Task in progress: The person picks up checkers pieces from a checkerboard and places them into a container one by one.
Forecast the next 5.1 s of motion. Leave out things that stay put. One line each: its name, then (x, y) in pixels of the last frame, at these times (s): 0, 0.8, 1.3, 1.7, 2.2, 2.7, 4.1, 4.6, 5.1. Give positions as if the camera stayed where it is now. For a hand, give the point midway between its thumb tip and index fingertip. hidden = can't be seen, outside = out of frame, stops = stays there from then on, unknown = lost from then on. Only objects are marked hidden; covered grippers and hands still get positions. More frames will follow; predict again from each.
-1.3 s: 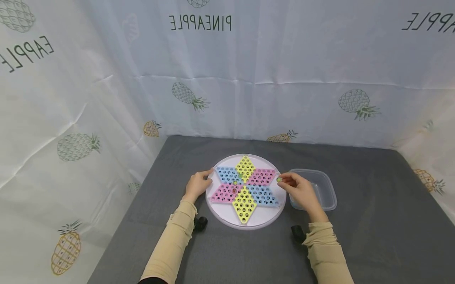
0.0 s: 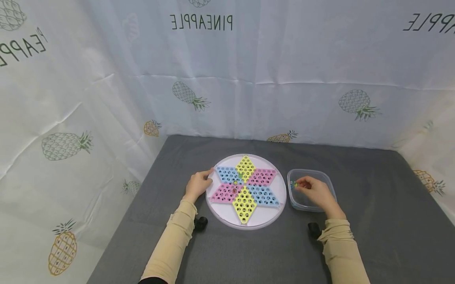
right hand: (298, 187) (296, 192) (296, 190) (296, 183) (288, 178) (266, 179) (235, 192) stops

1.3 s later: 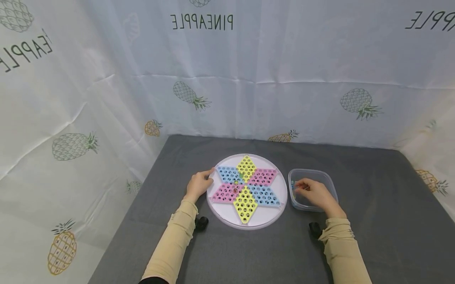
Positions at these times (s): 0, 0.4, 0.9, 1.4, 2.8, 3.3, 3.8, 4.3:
right hand: (297, 189) (297, 183) (289, 178) (266, 179) (236, 192) (234, 194) stops

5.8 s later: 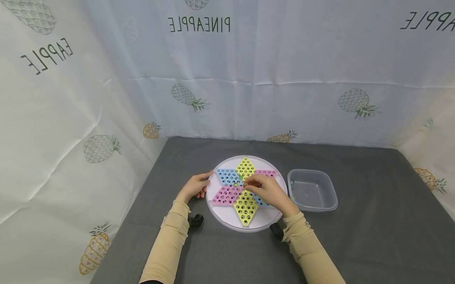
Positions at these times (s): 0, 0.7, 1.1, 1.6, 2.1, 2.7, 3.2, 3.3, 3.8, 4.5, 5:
red glass marble: (245, 186) (263, 183) (272, 181) (283, 183) (292, 184) (294, 184) (296, 187) (296, 187) (294, 190) hidden hidden
right hand: (245, 188) (263, 184) (273, 184) (284, 185) (293, 184) (296, 184) (297, 187) (297, 187) (295, 190) (295, 187) (298, 183)

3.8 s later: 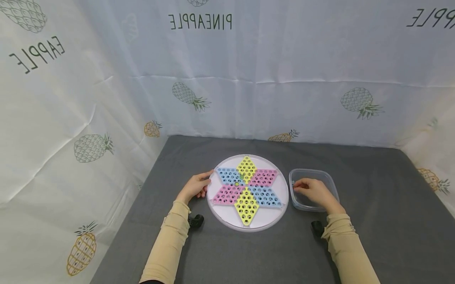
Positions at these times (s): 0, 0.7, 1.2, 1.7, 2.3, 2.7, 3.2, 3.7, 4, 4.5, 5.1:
right hand: (296, 190) (297, 187) (299, 182) (293, 177) (272, 173) (258, 172) (243, 177) (237, 182) (235, 185) stops

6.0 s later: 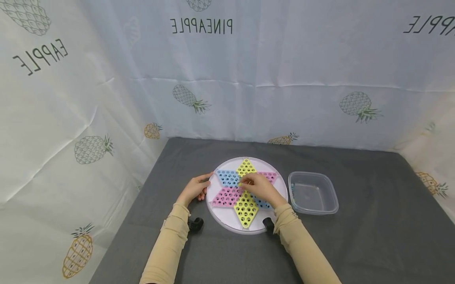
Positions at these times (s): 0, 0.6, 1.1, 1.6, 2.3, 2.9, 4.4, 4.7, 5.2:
yellow glass marble: (240, 185) (245, 181) (253, 177) (267, 177) (286, 178) (295, 182) (294, 194) stops
right hand: (239, 187) (246, 184) (254, 180) (268, 180) (287, 180) (299, 183) (297, 189) (298, 187) (296, 180)

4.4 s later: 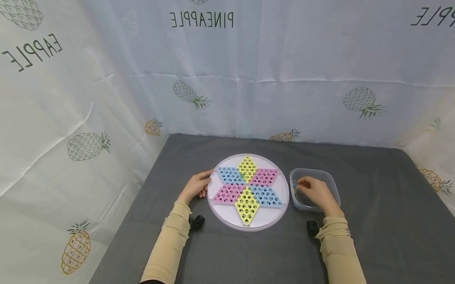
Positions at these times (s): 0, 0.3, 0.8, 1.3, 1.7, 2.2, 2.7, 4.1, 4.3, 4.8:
right hand: (299, 186) (300, 185) (298, 177) (287, 172) (272, 170) (259, 169) (247, 170) (241, 176) stops

